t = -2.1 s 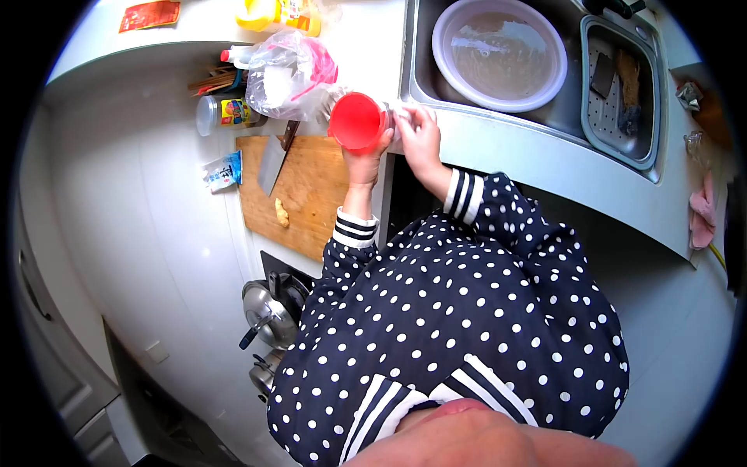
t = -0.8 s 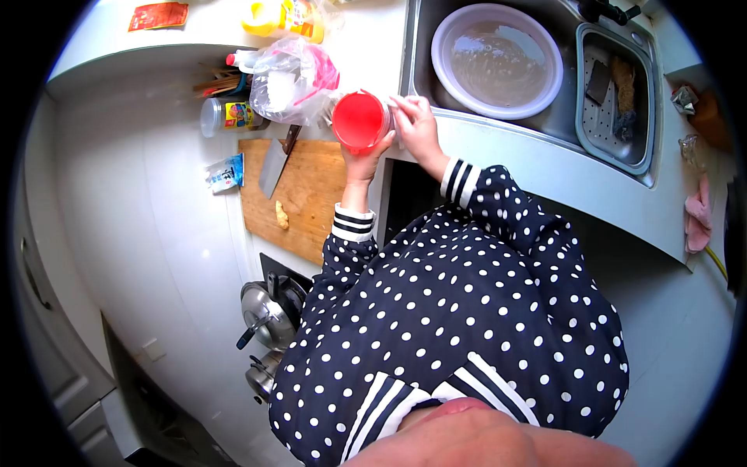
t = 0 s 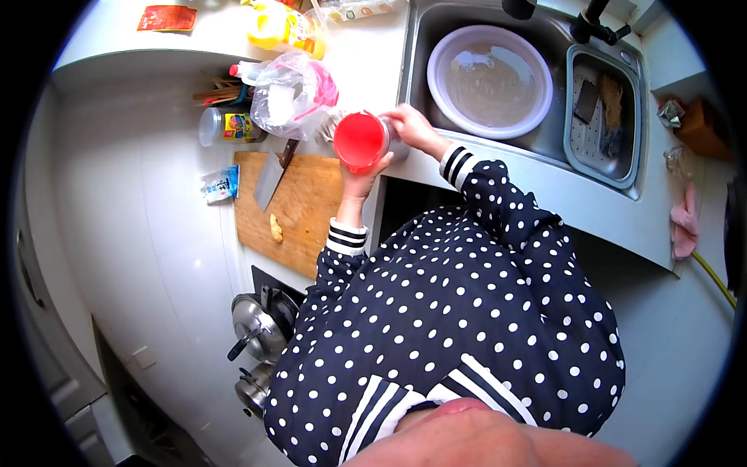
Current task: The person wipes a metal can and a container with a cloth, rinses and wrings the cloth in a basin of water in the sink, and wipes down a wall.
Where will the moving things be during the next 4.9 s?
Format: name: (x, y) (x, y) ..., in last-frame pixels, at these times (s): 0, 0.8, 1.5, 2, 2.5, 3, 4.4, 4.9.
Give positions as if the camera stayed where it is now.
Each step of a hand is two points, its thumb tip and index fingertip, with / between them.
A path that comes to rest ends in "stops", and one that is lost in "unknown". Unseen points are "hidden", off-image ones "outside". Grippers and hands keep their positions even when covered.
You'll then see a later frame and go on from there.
small white cloth: (389, 120) (397, 157) (392, 152) (397, 140) (394, 157) (395, 158) (400, 156) (406, 149)
right hand: (389, 125)/(378, 125) (401, 164)/(393, 147) (394, 151)/(388, 136) (400, 146)/(394, 133) (397, 150)/(391, 137) (399, 156)/(395, 140) (402, 167)/(400, 144) (410, 156)/(405, 137)

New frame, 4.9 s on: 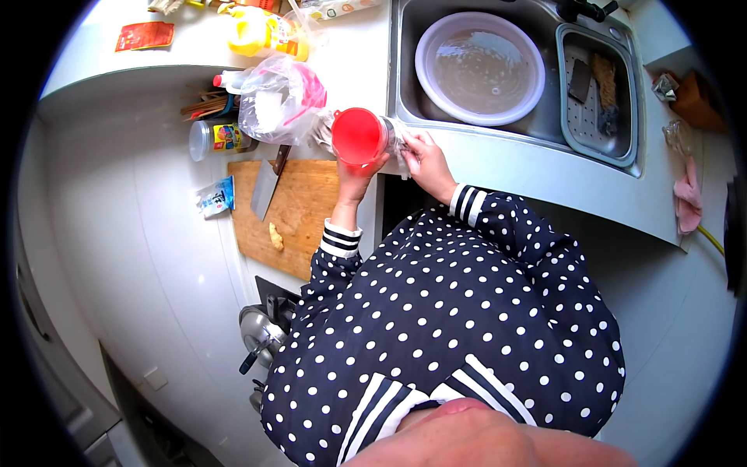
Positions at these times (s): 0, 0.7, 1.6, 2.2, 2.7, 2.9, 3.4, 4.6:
clear plastic jar with red funnel: (365, 138) (367, 142) (361, 155) (356, 152) (381, 69) (394, 62) (397, 66) (392, 72)
small white cloth: (402, 145) (401, 135) (397, 136) (398, 145) (484, 67) (495, 54) (488, 66) (479, 77)
left hand: (390, 156)/(371, 134) (387, 163)/(361, 127) (380, 175)/(355, 140) (375, 166)/(352, 136) (381, 70)/(365, 55) (387, 62)/(371, 56) (388, 65)/(374, 60) (386, 71)/(372, 67)
right hand: (406, 151)/(399, 132) (404, 134)/(394, 123) (395, 133)/(379, 124) (392, 132)/(378, 122) (488, 70)/(484, 61) (497, 66)/(496, 65) (486, 72)/(491, 68) (484, 78)/(484, 74)

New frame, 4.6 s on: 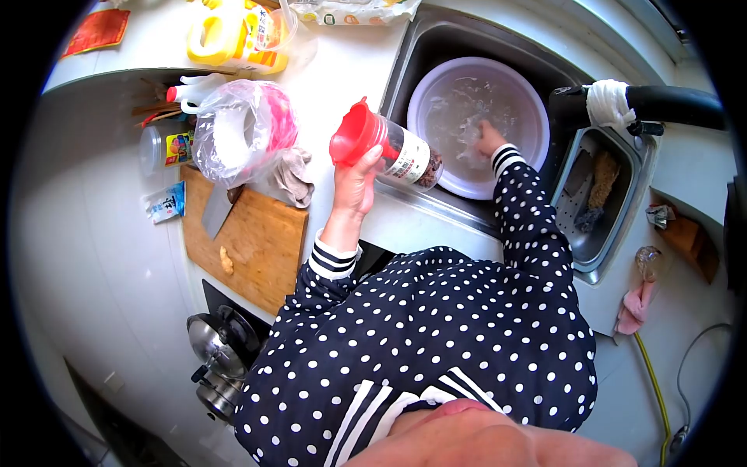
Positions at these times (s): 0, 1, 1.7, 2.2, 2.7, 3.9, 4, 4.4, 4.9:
clear plastic jar with red funnel: (385, 147) (365, 155) (327, 174) (308, 229) (318, 246) (306, 244) (304, 240) (283, 246) (286, 260)
small white cloth: (474, 132) (498, 133) (484, 150) (514, 138) (485, 143) (361, 245) (339, 265) (303, 234) (312, 248)
left hand: (378, 151)/(362, 127) (351, 159)/(342, 130) (328, 182)/(316, 146) (316, 238)/(293, 205) (321, 247)/(300, 227) (330, 246)/(299, 229) (321, 240)/(298, 222) (302, 258)/(281, 222) (302, 283)/(276, 229)
right hand: (478, 136)/(480, 129) (498, 116)/(495, 109) (502, 115)/(492, 125) (509, 120)/(499, 146) (474, 126)/(472, 131) (389, 238)/(378, 233) (353, 267)/(344, 255) (310, 246)/(304, 223) (316, 251)/(310, 225)

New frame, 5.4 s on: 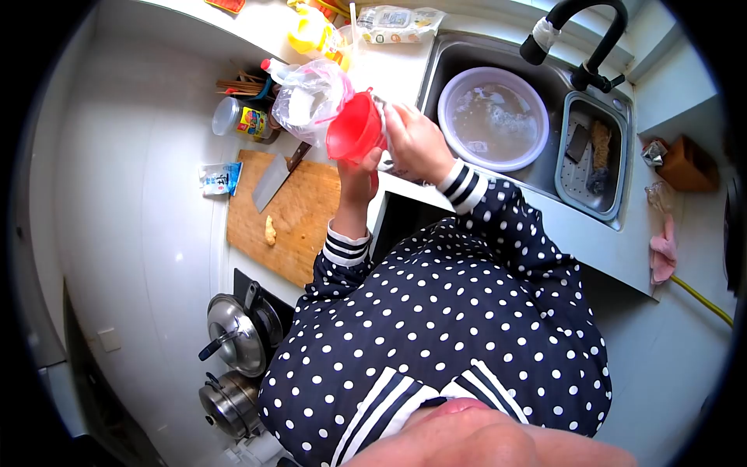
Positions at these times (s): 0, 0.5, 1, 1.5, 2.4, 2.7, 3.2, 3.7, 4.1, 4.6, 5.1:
clear plastic jar with red funnel: (365, 131) (362, 125) (377, 136) (390, 146) (375, 123) (367, 111) (379, 108) (362, 113) (371, 122) (372, 123) (339, 107)
small white cloth: (386, 116) (391, 107) (404, 116) (414, 118) (429, 124) (427, 105) (427, 136) (448, 121) (418, 123) (408, 110) (383, 134)
left hand: (378, 149)/(359, 116) (389, 137)/(364, 106) (392, 146)/(369, 113) (396, 159)/(373, 120) (365, 134)/(342, 99) (376, 122)/(347, 91) (392, 142)/(364, 82) (374, 126)/(353, 102) (382, 136)/(363, 109) (383, 140)/(366, 113) (364, 121)/(330, 101)
right hand: (383, 122)/(379, 109) (389, 124)/(390, 100) (397, 108)/(390, 120) (399, 114)/(394, 120) (422, 113)/(407, 110) (411, 111)/(403, 94) (433, 100)/(407, 102) (447, 125)/(438, 110) (416, 106)/(404, 105) (409, 102)/(396, 104) (387, 145)/(375, 117)

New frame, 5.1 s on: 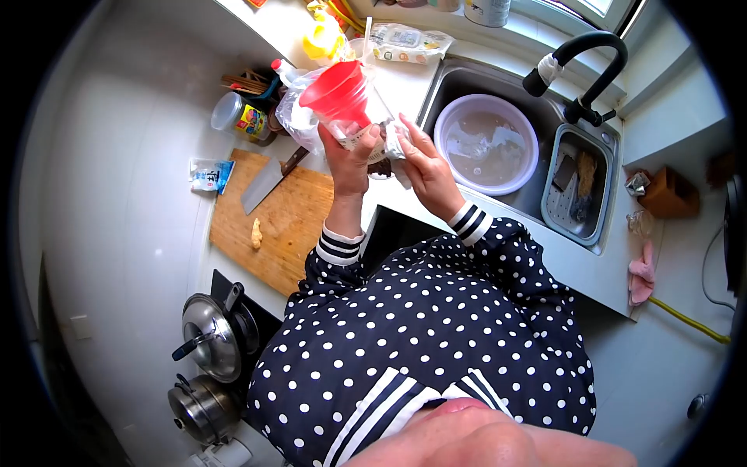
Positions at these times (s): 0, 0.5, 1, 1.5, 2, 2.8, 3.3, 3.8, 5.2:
clear plastic jar with red funnel: (355, 114) (367, 121) (386, 133) (410, 124) (387, 116) (361, 119) (394, 132) (372, 115) (355, 108)
small white cloth: (396, 145) (412, 138) (418, 110) (447, 105) (409, 108) (397, 131) (426, 94) (428, 137) (390, 132)
left hand: (379, 130)/(346, 108) (393, 141)/(355, 108) (411, 166)/(368, 121) (388, 147)/(378, 110) (390, 130)/(377, 104) (343, 138)/(377, 112) (378, 154)/(392, 120) (387, 134)/(356, 103) (406, 143)/(355, 115)
right hand: (397, 157)/(391, 128) (404, 141)/(403, 122) (403, 92)/(393, 97) (447, 95)/(425, 93) (405, 146)/(398, 108) (405, 153)/(401, 123) (431, 109)/(412, 97) (398, 182)/(417, 125) (397, 147)/(388, 117)

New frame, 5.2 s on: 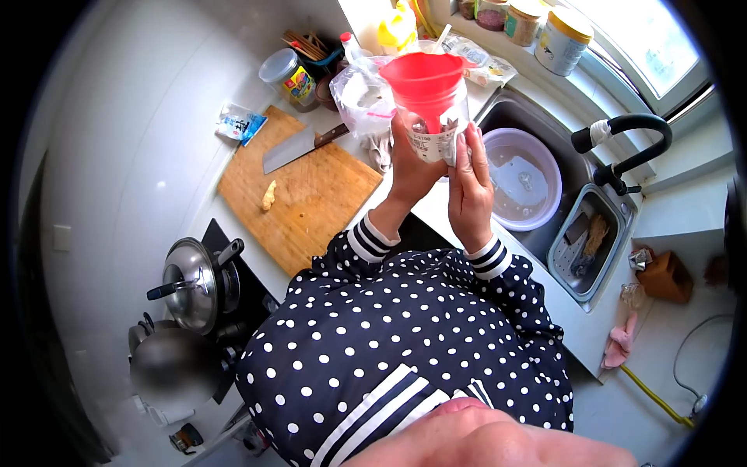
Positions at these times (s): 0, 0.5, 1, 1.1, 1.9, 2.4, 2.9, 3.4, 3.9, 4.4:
clear plastic jar with red funnel: (430, 107) (456, 120) (424, 103) (428, 105) (449, 110) (438, 101) (441, 98) (442, 94) (439, 86) (439, 111)
small white cloth: (460, 142) (485, 137) (463, 150) (466, 157) (502, 115) (461, 127) (465, 114) (448, 111) (441, 121) (481, 111)
left hand: (466, 158)/(425, 114) (476, 177)/(436, 117) (454, 158)/(435, 110) (454, 158)/(433, 111) (475, 163)/(442, 112) (467, 152)/(423, 108) (472, 155)/(427, 109) (464, 145)/(424, 106) (459, 136)/(420, 100) (457, 170)/(447, 117)
right hand: (460, 159)/(465, 128) (477, 156)/(481, 126) (468, 167)/(466, 141) (470, 173)/(466, 151) (497, 122)/(507, 109) (448, 144)/(450, 132) (461, 133)/(462, 120) (447, 133)/(442, 120) (439, 136)/(432, 121) (475, 124)/(480, 109)

